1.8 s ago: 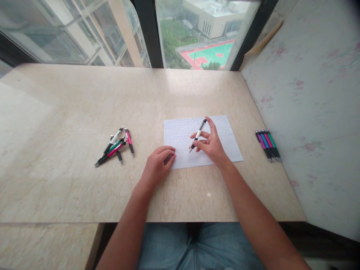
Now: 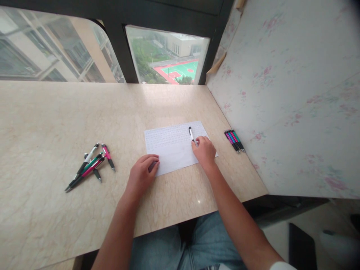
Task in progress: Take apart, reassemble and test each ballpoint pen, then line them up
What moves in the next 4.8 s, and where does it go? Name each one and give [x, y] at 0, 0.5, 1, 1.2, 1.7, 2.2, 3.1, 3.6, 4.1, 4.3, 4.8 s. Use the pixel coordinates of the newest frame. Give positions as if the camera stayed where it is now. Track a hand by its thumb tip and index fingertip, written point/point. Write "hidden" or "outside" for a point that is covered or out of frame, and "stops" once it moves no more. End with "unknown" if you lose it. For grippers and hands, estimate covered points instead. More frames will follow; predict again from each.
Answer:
white ballpoint pen: [192, 137] [215, 138] [229, 141] stops
pink ballpoint pen (barrel): [108, 155] [108, 155] [108, 155] [108, 155] [108, 155] [108, 157] [159, 144] [151, 152] stops
small metal pen tip: hidden hidden hidden hidden hidden hidden [159, 165] [171, 151] hidden hidden hidden
black rubber pen grip: hidden hidden hidden hidden hidden hidden [159, 156] [165, 152] [170, 151] stops
left hand: [158, 163]/[160, 163] [158, 163]/[159, 163] [157, 163]/[159, 163] [158, 163]/[159, 163] [158, 165]/[162, 164] [116, 164]/[111, 169] [159, 154]/[161, 146] [168, 154]/[164, 152] [168, 152]/[167, 150] [166, 151]/[166, 151] [166, 150]/[166, 150]
right hand: [194, 142]/[196, 142] [220, 144]/[218, 145] [233, 147]/[232, 146] [233, 147]/[232, 145] [172, 147]/[170, 148] [172, 147]/[168, 145] [172, 148]/[169, 147] [172, 148]/[172, 159] [175, 145]/[177, 158] [174, 147]/[175, 157] [174, 146]/[175, 154]

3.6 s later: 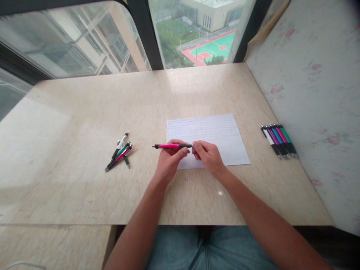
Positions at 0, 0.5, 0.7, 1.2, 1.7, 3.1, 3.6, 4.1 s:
pink ballpoint pen (barrel): [170, 146] [173, 148] [173, 147] [173, 145] [172, 145] [164, 143] [166, 144] [171, 144]
small metal pen tip: [192, 146] hidden hidden hidden hidden [200, 134] [195, 136] [195, 136]
black rubber pen grip: [186, 146] [190, 146] [189, 145] [189, 144] [188, 142] [175, 140] [178, 142] [188, 144]
left hand: [189, 149]/[185, 147] [188, 147]/[188, 144] [187, 146]/[187, 145] [186, 145]/[187, 143] [184, 143]/[186, 142] [174, 139]/[176, 138] [178, 141]/[181, 140] [183, 143]/[183, 142]
right hand: [194, 144]/[193, 155] [197, 140]/[199, 154] [196, 142]/[197, 153] [197, 141]/[197, 149] [195, 142]/[195, 138] [201, 138]/[199, 138] [199, 135]/[198, 135] [193, 146]/[191, 146]

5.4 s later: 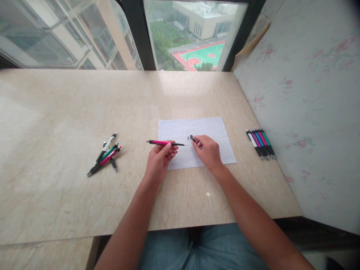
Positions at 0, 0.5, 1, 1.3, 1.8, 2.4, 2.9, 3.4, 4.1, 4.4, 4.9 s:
pink ballpoint pen (barrel): [161, 143] [162, 143] [167, 145] stops
black lower pen tube: [179, 145] [180, 145] [183, 148] [184, 147] [187, 148] [187, 146] [187, 146] [187, 146] [187, 145] [187, 146] [190, 143]
left hand: [172, 144]/[174, 142] [173, 144]/[175, 143] [179, 148]/[180, 145] [176, 146]/[178, 144] [176, 145]/[177, 145] [177, 145]/[178, 145] [178, 146]/[178, 145] [178, 146]/[178, 145] [179, 146]/[179, 144] [179, 146]/[179, 144] [175, 144]/[177, 144]
right hand: [194, 142]/[192, 140] [195, 144]/[191, 140] [187, 148]/[184, 153] [188, 148]/[187, 157] [185, 152]/[184, 150] [187, 148]/[187, 145] [188, 149]/[187, 144] [188, 148]/[188, 145] [190, 145]/[189, 150] [190, 146]/[188, 146] [193, 145]/[192, 143]

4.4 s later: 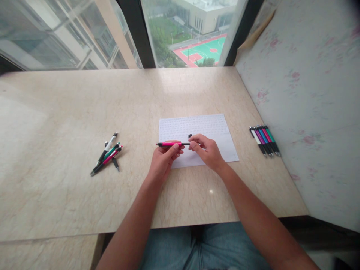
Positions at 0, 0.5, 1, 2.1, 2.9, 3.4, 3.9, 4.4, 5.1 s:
pink ballpoint pen (barrel): [169, 144] [167, 144] [165, 143] [165, 143] [157, 141] [163, 143] stops
black lower pen tube: [188, 144] [190, 141] [196, 138] [194, 142] [198, 140] [192, 138] stops
thin ink refill: hidden [181, 142] [181, 140] [182, 142] [176, 135] [180, 138] [182, 140] [184, 141] [192, 140]
left hand: [179, 145]/[180, 143] [176, 143]/[178, 142] [170, 142]/[172, 141] [173, 142]/[175, 141] [167, 140]/[167, 138] [172, 142]/[172, 140] [173, 142]/[174, 140] stops
right hand: [191, 144]/[189, 145] [194, 144]/[192, 141] [200, 139]/[200, 136] [202, 136]/[195, 136] [204, 137]/[204, 138] [202, 140]/[200, 140] [197, 139]/[197, 140] [195, 139]/[192, 137] [201, 143]/[198, 141]

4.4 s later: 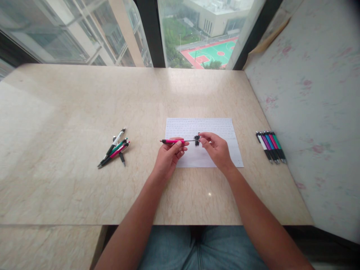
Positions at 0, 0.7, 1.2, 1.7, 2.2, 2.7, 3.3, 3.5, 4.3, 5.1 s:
pink ballpoint pen (barrel): [173, 141] [171, 140] [171, 140] [172, 140] [179, 144] [175, 141] [176, 142] [177, 143] [193, 137] [206, 133]
thin ink refill: [192, 140] [200, 140] [207, 138] [205, 138] [201, 136] stops
left hand: [183, 142]/[183, 140] [181, 141]/[181, 140] [181, 141]/[181, 141] [182, 142]/[182, 141] [189, 149]/[188, 147] [184, 144]/[184, 143] [185, 145]/[186, 144] [186, 146]/[186, 145] [191, 148]/[191, 143] [188, 147]/[188, 143]
right hand: [202, 140]/[198, 137] [207, 144]/[204, 142] [211, 144]/[208, 136] [204, 141]/[202, 140] [191, 145]/[188, 150] [211, 134]/[210, 134] [209, 140]/[208, 140] [211, 138]/[209, 138] [202, 145]/[201, 146] [209, 141]/[212, 145]

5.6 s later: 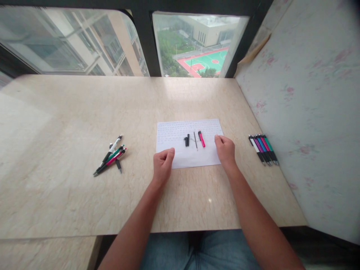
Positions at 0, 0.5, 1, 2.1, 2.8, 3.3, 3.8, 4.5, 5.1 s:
pink ballpoint pen (barrel): [201, 139] [201, 139] [201, 139] [180, 150] [168, 147] [171, 148] [171, 147] [174, 148] [171, 147]
left hand: [173, 149]/[166, 164] [177, 151]/[168, 165] [180, 152]/[172, 165] [183, 154]/[184, 152] [173, 149]/[174, 148] [175, 150]/[174, 146] [175, 148]/[175, 147] [177, 149]/[178, 148] [174, 148]/[174, 147]
right hand: [217, 136]/[221, 146] [222, 138]/[224, 148] [211, 142]/[210, 143] [186, 156]/[185, 156] [202, 145]/[196, 140] [200, 144]/[197, 143] [197, 142]/[195, 144] [186, 151]/[185, 152] [198, 143]/[196, 144]

